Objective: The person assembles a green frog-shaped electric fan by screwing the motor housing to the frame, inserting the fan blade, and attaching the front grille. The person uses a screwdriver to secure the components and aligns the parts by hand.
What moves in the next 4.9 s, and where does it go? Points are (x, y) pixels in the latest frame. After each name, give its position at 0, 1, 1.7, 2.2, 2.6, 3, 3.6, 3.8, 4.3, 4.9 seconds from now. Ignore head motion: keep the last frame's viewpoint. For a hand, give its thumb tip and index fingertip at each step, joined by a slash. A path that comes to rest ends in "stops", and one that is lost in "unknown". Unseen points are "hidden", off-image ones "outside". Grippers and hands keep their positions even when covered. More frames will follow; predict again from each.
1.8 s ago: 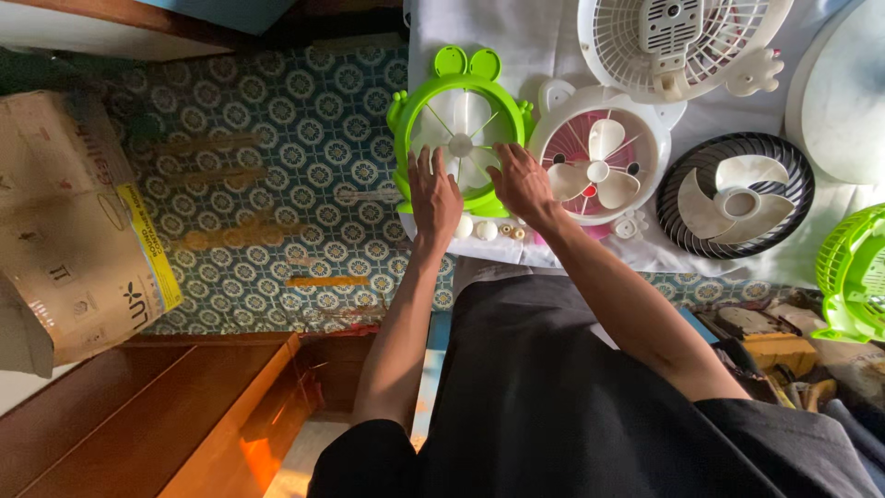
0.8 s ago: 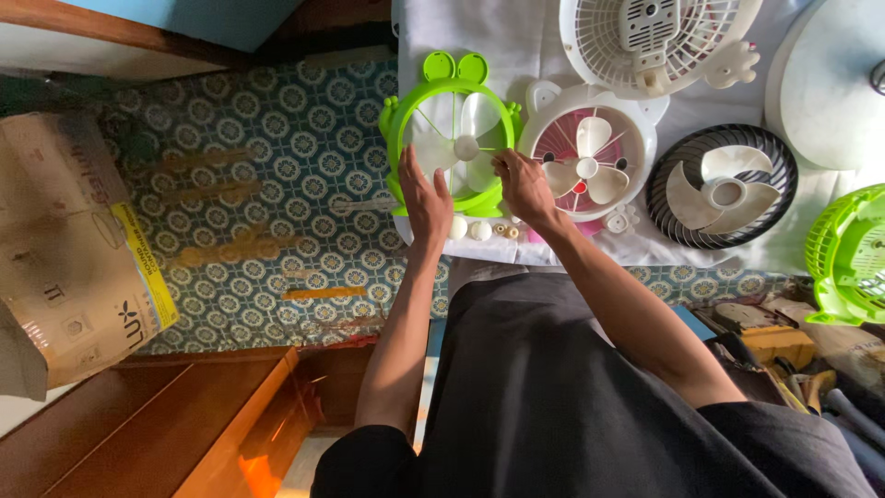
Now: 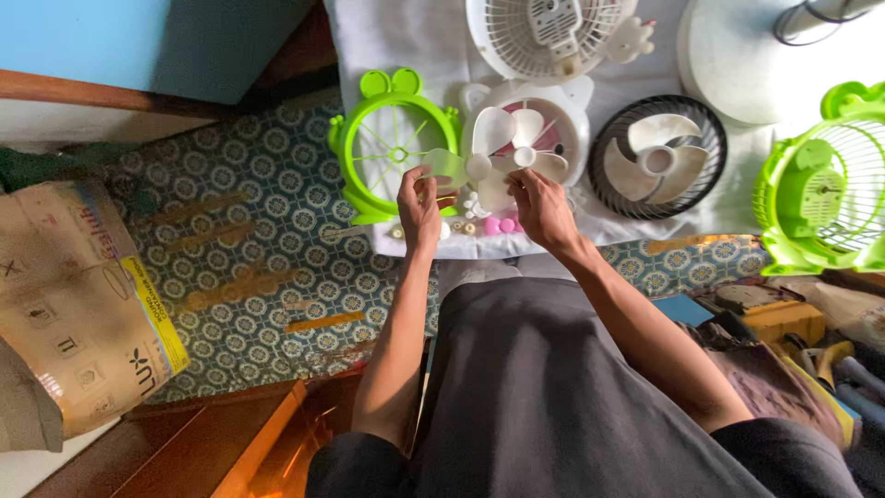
translucent white three-blade fan propeller: (478, 167) (711, 190) (746, 235) (826, 261) outside outside outside outside outside outside
left hand: (431, 177)/(431, 166) (637, 197)/(637, 189) (673, 230)/(679, 224) (745, 249)/(753, 245) (825, 246)/(831, 241) (871, 244)/(875, 234) outside outside/(879, 241) (860, 215)/(850, 206) (831, 218)/(839, 203)
right hand: (514, 186)/(512, 179) (750, 208)/(746, 195) (769, 257)/(780, 239) (812, 284)/(863, 255) outside outside outside outside outside outside

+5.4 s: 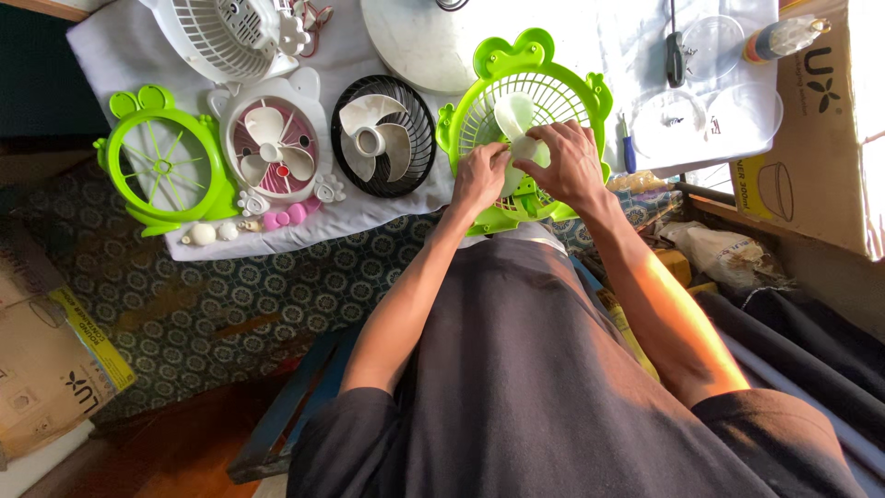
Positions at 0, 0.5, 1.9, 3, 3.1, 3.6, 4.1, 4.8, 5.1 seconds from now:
left hand: (507, 154)/(504, 148) (512, 146)/(510, 143) (516, 159)/(503, 147) (512, 151)/(508, 143) (512, 151)/(506, 143) (503, 143)/(493, 130) (517, 153)/(506, 138) (454, 146)/(447, 154) (449, 148)/(449, 159)
right hand: (516, 167)/(531, 134) (521, 160)/(527, 134) (529, 154)/(530, 137) stops

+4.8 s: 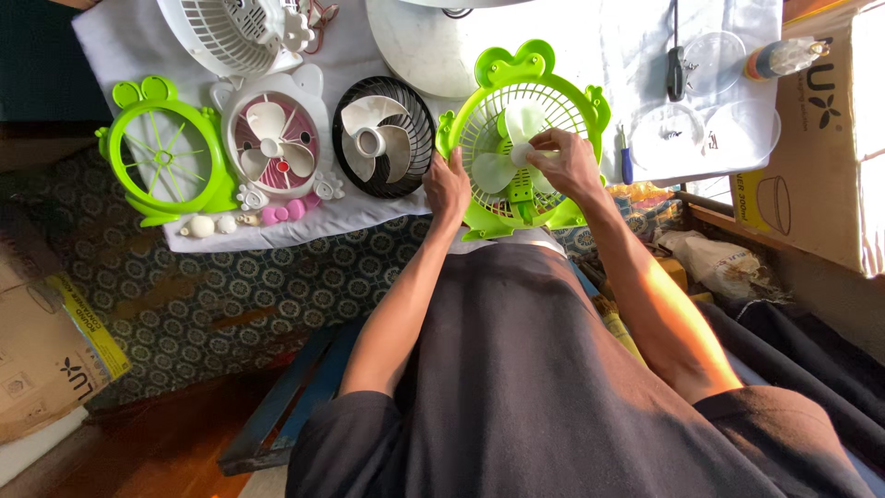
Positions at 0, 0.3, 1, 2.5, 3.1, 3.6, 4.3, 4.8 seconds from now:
left hand: (456, 148)/(449, 156) (451, 150)/(451, 161) (453, 147)/(453, 157) (450, 161)/(451, 171) (452, 159)/(451, 168) (453, 157)/(450, 167) (458, 162)/(442, 153) (465, 171)/(455, 160)
right hand: (529, 155)/(533, 144) (529, 154)/(535, 142) (538, 162)/(549, 145) (529, 155)/(537, 157) (528, 189)/(543, 176) (537, 184)/(555, 164) (533, 189)/(543, 174) (529, 192)/(538, 177)

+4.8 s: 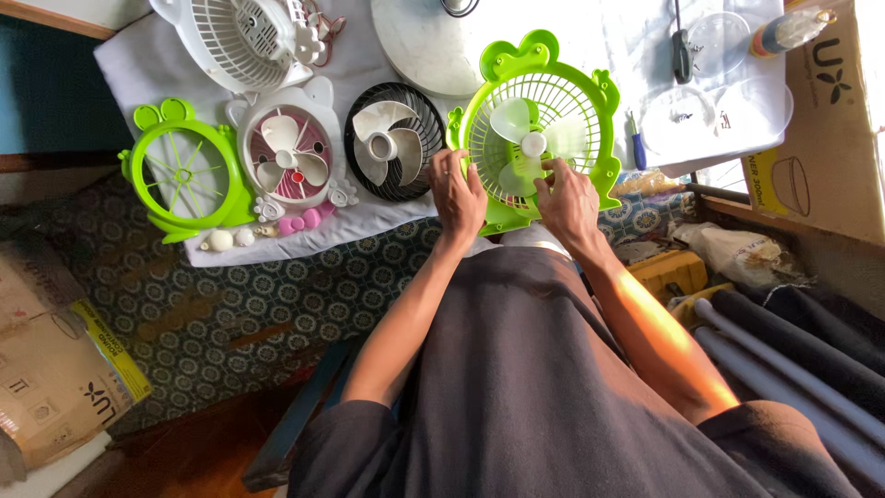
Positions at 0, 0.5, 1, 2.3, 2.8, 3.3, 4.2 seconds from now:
left hand: (473, 163)/(463, 153) (477, 169)/(459, 154) (461, 171)/(460, 172) (472, 172)/(454, 156) (463, 182)/(447, 167) (382, 215)/(360, 200) (253, 243)/(227, 231)
right hand: (537, 181)/(545, 166) (535, 171)/(547, 148) (526, 155)/(536, 129) (531, 164)/(538, 136) (501, 172)/(503, 143) (399, 210)/(389, 183) (257, 238)/(245, 214)

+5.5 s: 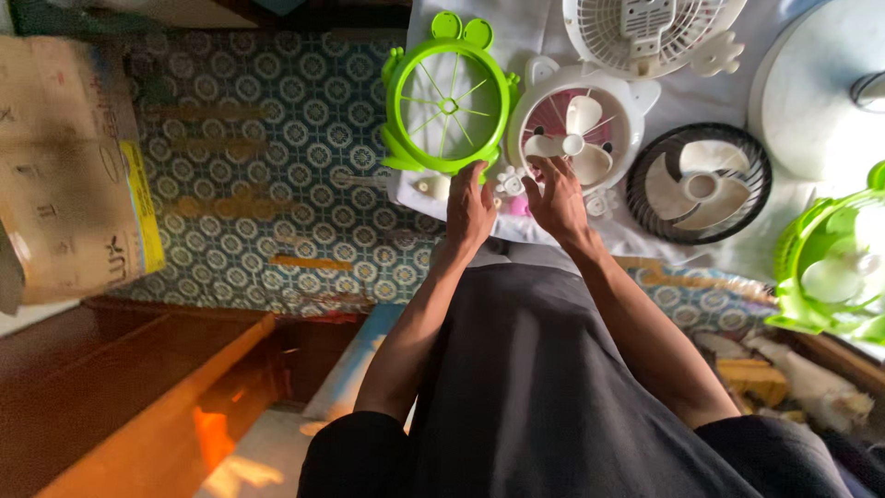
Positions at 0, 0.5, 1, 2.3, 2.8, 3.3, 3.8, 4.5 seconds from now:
green frog-shaped front grille with spokes: (448, 105) (448, 105) (448, 105) (453, 119) (452, 116) (455, 129) (462, 147) (468, 158)
left hand: (489, 186)/(484, 163) (441, 162)/(437, 143) (433, 141)/(430, 120) (429, 131)/(431, 131) (427, 129)/(428, 126) (427, 144)/(428, 139) (402, 145)/(394, 126) (414, 143)/(386, 111)
right hand: (526, 181)/(530, 159) (488, 165)/(497, 148) (482, 151)/(494, 135) (486, 144)/(512, 116) (492, 141)/(523, 122) (501, 154)/(520, 144) (507, 181)/(526, 173) (516, 186)/(536, 175)

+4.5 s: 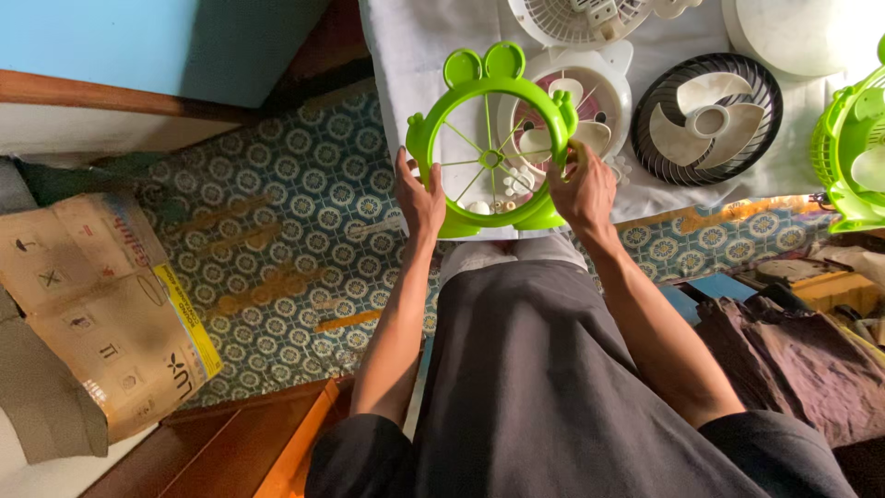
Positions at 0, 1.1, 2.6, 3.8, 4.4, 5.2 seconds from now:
green frog-shaped front grille with spokes: (491, 158) (537, 162) (543, 178) (557, 180) (559, 188) (582, 171)
left hand: (436, 165)/(400, 146) (462, 222)/(455, 206) (478, 185)/(462, 156) (520, 153)/(514, 115) (529, 145)/(525, 111) (563, 141)/(552, 90)
right hand: (553, 164)/(567, 146) (603, 163)/(624, 154) (609, 182)/(624, 174) (624, 210)/(624, 173) (610, 186)/(609, 156) (612, 177)/(617, 149)

